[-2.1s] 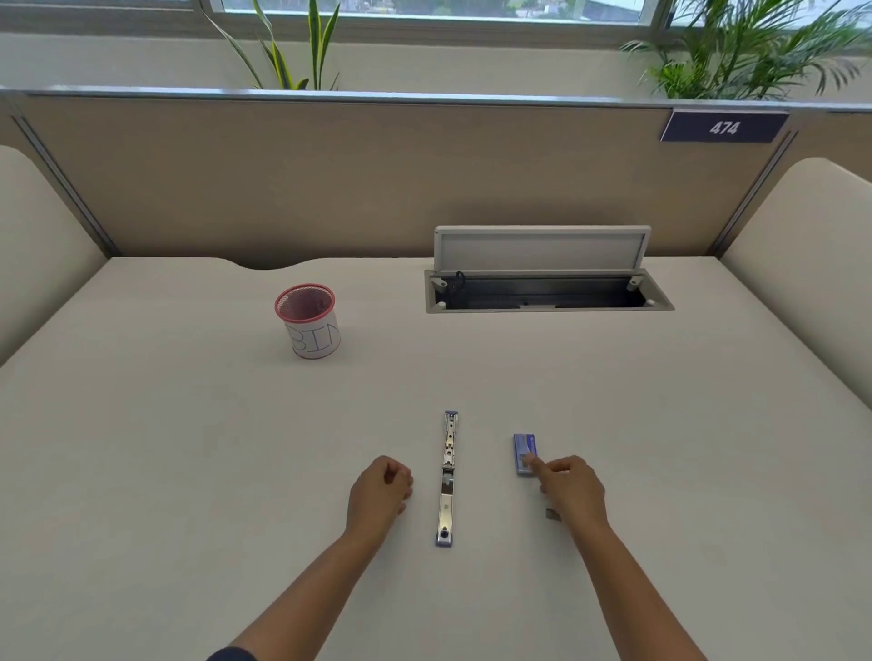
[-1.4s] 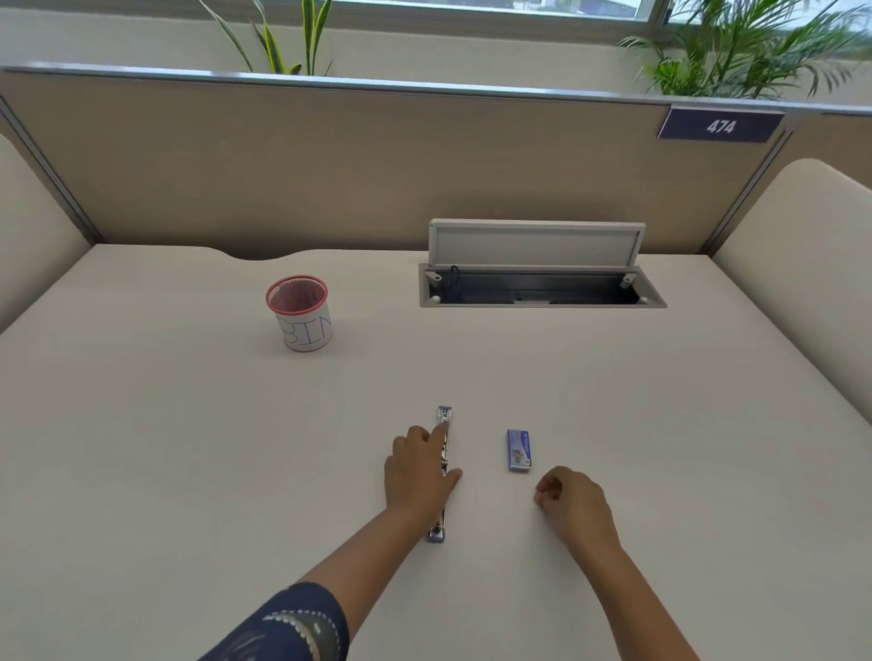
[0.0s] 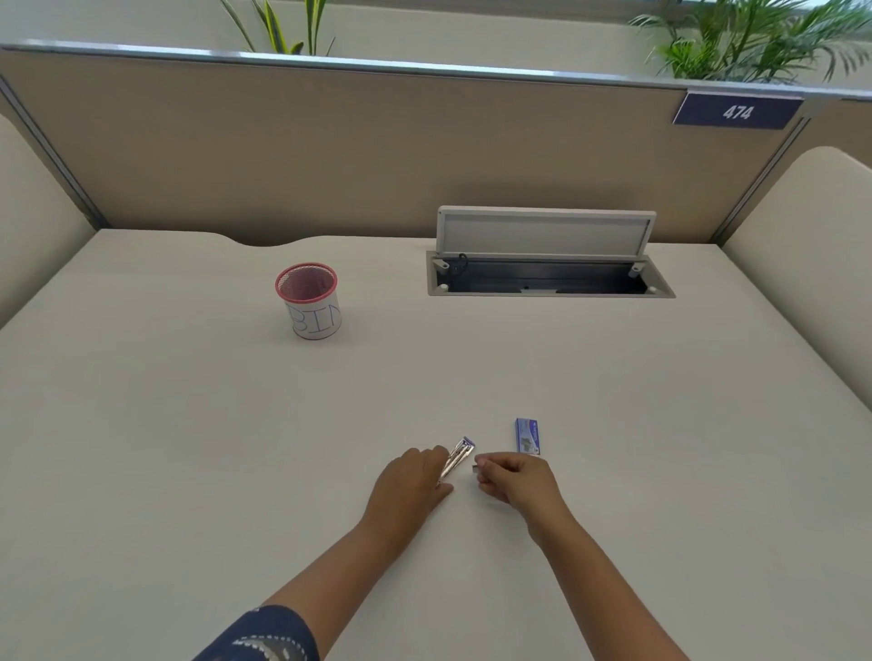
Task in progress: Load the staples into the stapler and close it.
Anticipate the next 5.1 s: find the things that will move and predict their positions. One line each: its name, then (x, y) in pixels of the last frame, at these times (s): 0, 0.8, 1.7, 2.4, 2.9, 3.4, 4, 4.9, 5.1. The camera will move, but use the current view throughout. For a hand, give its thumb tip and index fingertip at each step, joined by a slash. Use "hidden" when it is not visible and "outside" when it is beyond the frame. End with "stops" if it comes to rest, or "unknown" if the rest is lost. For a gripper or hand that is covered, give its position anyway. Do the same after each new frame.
small blue and silver stapler: (447, 465) (440, 479) (404, 494) (403, 494) (403, 494) (404, 495) (426, 490) (428, 482) (428, 474)
strip of metal staples: (476, 467) hidden (426, 485) (420, 482) hidden hidden hidden hidden hidden
left hand: (449, 505)/(441, 470) (423, 488)/(426, 484) (411, 484)/(409, 477) (407, 482)/(406, 483) (408, 481)/(406, 482) (409, 477)/(408, 480) (407, 475)/(406, 481) (410, 472)/(406, 478) (414, 464)/(408, 475)
right hand: (479, 463)/(474, 462) (451, 468)/(454, 466) (431, 480)/(423, 473) (433, 497)/(417, 484) (427, 496)/(416, 491) (444, 495)/(427, 483) (458, 513)/(432, 480) (464, 493)/(458, 475) (464, 492)/(458, 477)

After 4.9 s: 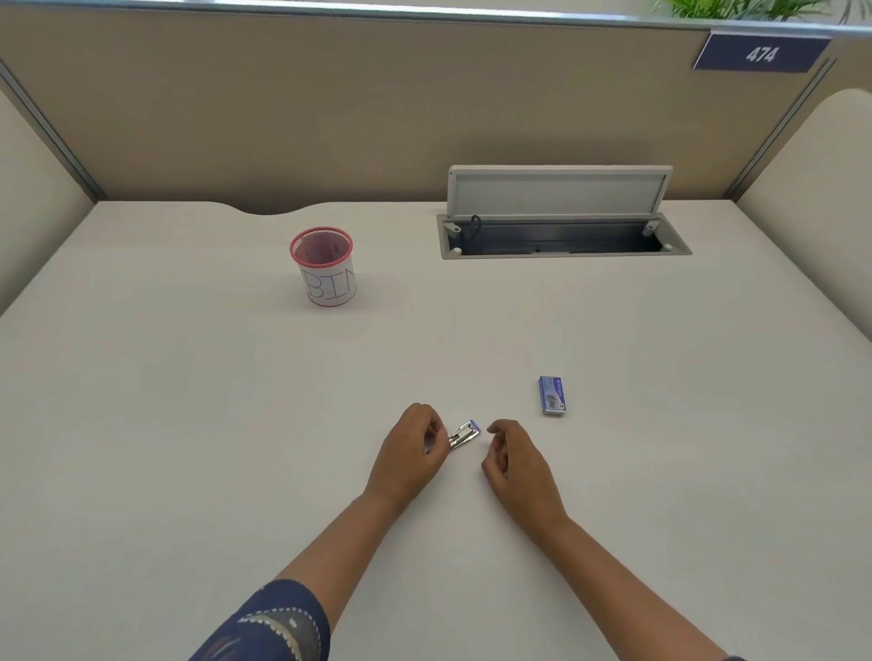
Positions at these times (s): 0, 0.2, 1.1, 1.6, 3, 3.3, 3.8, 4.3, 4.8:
small blue and silver stapler: (458, 439) (457, 432) (453, 426) (443, 427) (434, 424) (437, 428) (451, 428) (453, 432) (454, 420)
left hand: (439, 430)/(436, 436) (443, 423)/(437, 433) (430, 430)/(438, 425) (446, 423)/(430, 426) (426, 384)/(447, 413) (426, 388)/(463, 415) (438, 391)/(484, 410) (453, 386)/(481, 411) (446, 389)/(473, 414)
right hand: (494, 449)/(487, 432) (494, 447)/(487, 433) (493, 449)/(486, 434) (494, 448)/(487, 433) (421, 438)/(445, 385) (442, 416)/(460, 383) (445, 406)/(448, 385) (440, 400)/(441, 388) (436, 405)/(427, 399)

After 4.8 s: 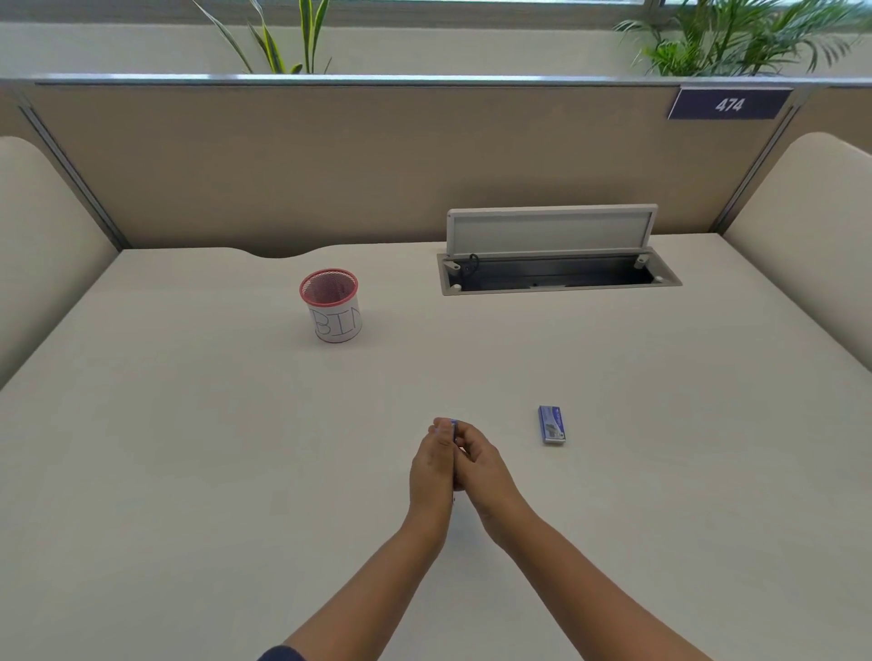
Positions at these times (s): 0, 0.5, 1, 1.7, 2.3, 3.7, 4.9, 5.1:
small blue and silver stapler: (455, 450) (458, 444) (459, 438) (458, 454) (461, 449) (439, 430) (437, 425) (424, 410)
left hand: (447, 420)/(474, 444) (450, 415)/(474, 433) (447, 414)/(475, 430) (442, 405)/(473, 442) (435, 410)/(466, 421) (430, 437)/(412, 428) (439, 432)/(427, 415) (469, 431)/(452, 393)
right hand: (438, 436)/(430, 429) (441, 427)/(431, 424) (440, 426)/(432, 429) (442, 422)/(437, 429) (437, 419)/(468, 423) (486, 439)/(513, 401) (486, 429)/(494, 393) (476, 427)/(487, 389)

